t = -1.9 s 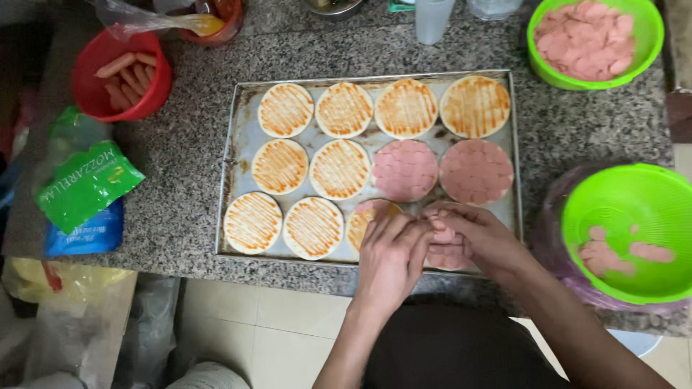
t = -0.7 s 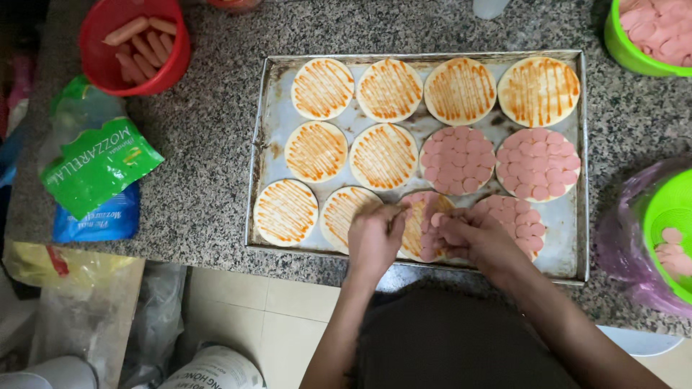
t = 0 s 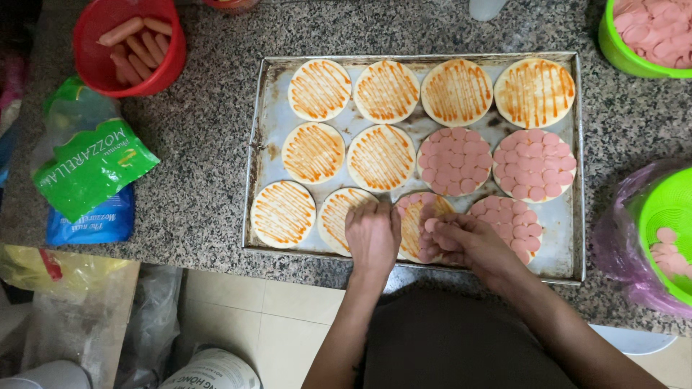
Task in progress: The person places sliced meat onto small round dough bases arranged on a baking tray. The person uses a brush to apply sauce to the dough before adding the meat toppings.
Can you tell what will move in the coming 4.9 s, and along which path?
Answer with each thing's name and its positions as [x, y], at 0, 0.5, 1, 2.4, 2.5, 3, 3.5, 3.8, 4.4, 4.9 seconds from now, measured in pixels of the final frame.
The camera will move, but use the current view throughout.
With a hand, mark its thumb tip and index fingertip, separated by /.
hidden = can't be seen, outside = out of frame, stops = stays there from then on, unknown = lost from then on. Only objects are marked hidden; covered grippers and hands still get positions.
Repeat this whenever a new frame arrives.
handful of pink meat slices: [431, 229] [427, 239] [432, 233] [433, 235] [436, 235] [443, 235] [435, 240] [436, 247] [431, 259] [430, 260]
left hand: [397, 211]/[389, 214] [414, 234]/[410, 228] [400, 226]/[395, 227] [395, 237]/[396, 238] [377, 232]/[372, 240] [398, 240]/[393, 239] [421, 243]/[419, 238] [428, 251]/[428, 242] [427, 257]/[427, 247] [410, 255]/[409, 256]
right hand: [430, 225]/[429, 225] [424, 235]/[421, 232] [428, 232]/[424, 222] [426, 231]/[423, 225] [432, 227]/[425, 219] [437, 225]/[435, 216] [433, 228]/[426, 218] [432, 237]/[425, 221] [428, 255]/[415, 231] [423, 267]/[413, 244]

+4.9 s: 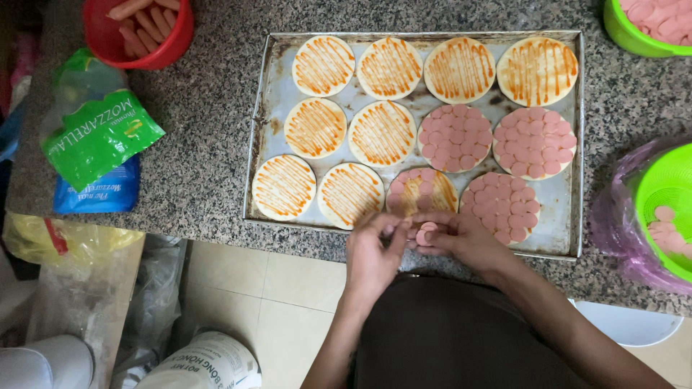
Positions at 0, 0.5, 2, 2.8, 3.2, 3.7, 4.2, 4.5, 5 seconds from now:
handful of pink meat slices: [426, 233] [453, 216] [464, 200] [452, 196] [453, 208] [472, 199] [460, 198] [448, 204] [440, 219]
left hand: [406, 225]/[404, 226] [407, 227]/[404, 229] [415, 183]/[410, 185] [444, 190]/[442, 183] [442, 198]/[439, 195] [408, 195]/[404, 194] [413, 199]/[406, 187] [411, 194]/[404, 184] [415, 204]/[412, 201]
right hand: [419, 239]/[409, 219] [453, 209]/[449, 203] [460, 199]/[455, 181] [449, 190]/[448, 191] [448, 188]/[445, 196] [472, 179]/[465, 190] [459, 190]/[456, 195] [449, 197]/[446, 200] [437, 214]/[431, 205]

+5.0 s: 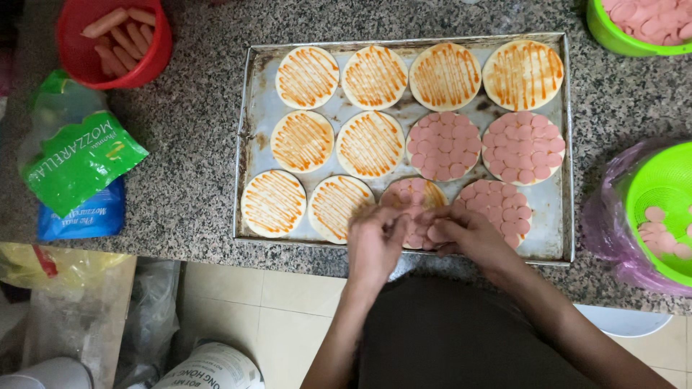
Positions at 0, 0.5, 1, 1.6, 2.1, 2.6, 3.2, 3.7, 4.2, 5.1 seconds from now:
handful of pink meat slices: [435, 231] [442, 218] [430, 221] [436, 223] [438, 216] [428, 219] [436, 219] [427, 222] [468, 212] [458, 210]
left hand: [408, 219]/[406, 216] [405, 221]/[400, 215] [419, 217]/[418, 210] [425, 229]/[421, 230] [400, 202]/[398, 199] [420, 210]/[420, 197] [398, 213]/[394, 208] [420, 213]/[416, 204] [423, 194]/[424, 189] [456, 200]/[453, 192]
right hand: [432, 227]/[425, 216] [442, 224]/[435, 202] [430, 221]/[428, 214] [428, 215]/[429, 223] [441, 205]/[441, 218] [432, 208]/[430, 216] [431, 222]/[426, 206] [428, 221]/[425, 210] [466, 202]/[460, 205] [464, 207]/[456, 206]

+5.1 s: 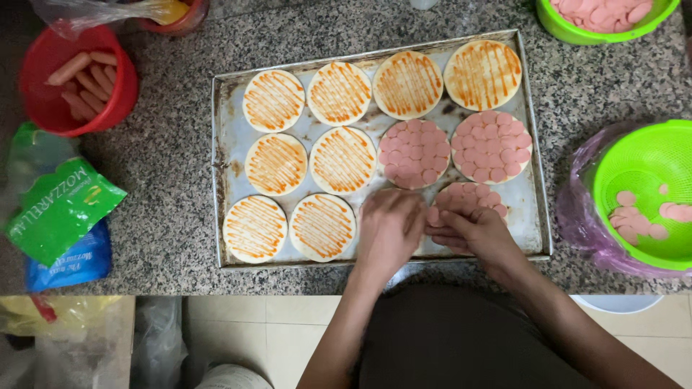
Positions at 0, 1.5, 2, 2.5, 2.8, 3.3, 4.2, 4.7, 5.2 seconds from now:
handful of pink meat slices: [629, 221] [629, 221] [629, 221] [629, 221] [629, 221] [629, 221] outside outside [537, 244]
left hand: [428, 211]/[424, 203] [417, 204]/[412, 203] [403, 210]/[401, 212] [421, 219]/[416, 217] [420, 217]/[412, 209] [421, 237]/[415, 239] [536, 271]/[524, 260] [555, 244]/[549, 248] [537, 241]/[529, 227]
right hand: [439, 215]/[433, 213] [444, 209]/[441, 205] [450, 206]/[442, 206] [455, 205]/[447, 210] [454, 203]/[447, 207] [644, 190]/[645, 176] outside/[685, 178] outside/[657, 166] [528, 227]/[491, 200]

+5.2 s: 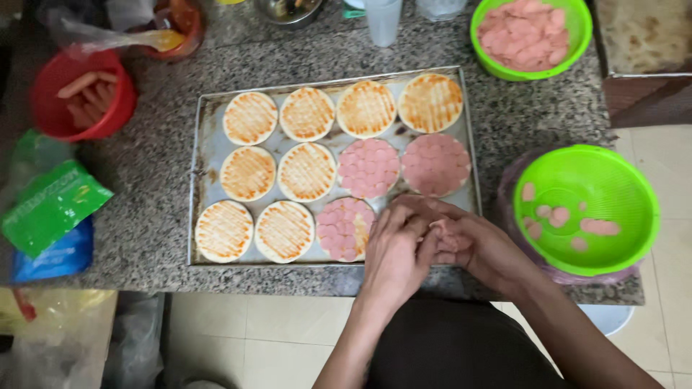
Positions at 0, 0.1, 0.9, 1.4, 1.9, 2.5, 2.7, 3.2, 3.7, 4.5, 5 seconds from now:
handful of pink meat slices: [443, 236] [424, 241] [405, 236] [398, 242] [390, 244] [391, 243] [391, 246] [379, 242] [374, 233] [384, 220] [380, 225]
left hand: [441, 232]/[436, 221] [419, 239]/[419, 231] [346, 237]/[348, 234] [363, 241]/[358, 239] [354, 237]/[352, 245] [362, 249]/[357, 247] [356, 247]/[349, 239] [370, 241]/[369, 237] [366, 234]/[365, 228] [349, 219]/[353, 217] [355, 212]/[349, 203]
right hand: [447, 226]/[423, 204] [425, 230]/[407, 216] [409, 226]/[409, 231] [402, 238]/[404, 242] [394, 241]/[395, 244] [393, 230]/[387, 222] [392, 234]/[386, 224] [396, 226]/[383, 218] [375, 229]/[377, 233] [389, 213]/[387, 217] [385, 221]/[386, 227]

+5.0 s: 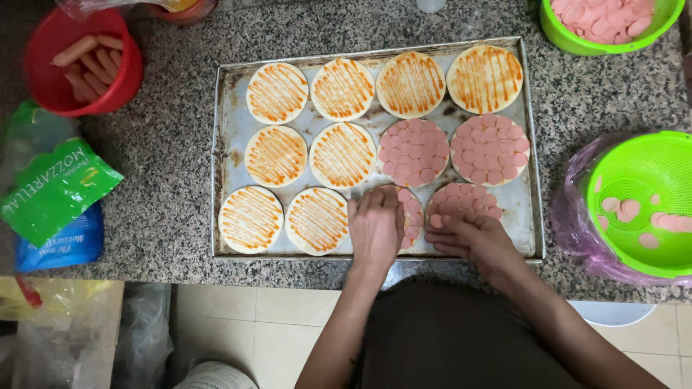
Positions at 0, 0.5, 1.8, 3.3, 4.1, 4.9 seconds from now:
handful of pink meat slices: [437, 221] [431, 225] [450, 235] [441, 222] [450, 285] [452, 291]
left hand: [401, 205]/[395, 194] [424, 223]/[418, 222] [449, 239]/[445, 227] [392, 224]/[389, 225] [440, 289]/[442, 284] [452, 297]/[452, 296]
right hand: [439, 216]/[438, 222] [435, 219]/[432, 222] [455, 207]/[435, 208] [444, 214]/[437, 220] [447, 264]/[446, 290] [449, 281]/[438, 278]

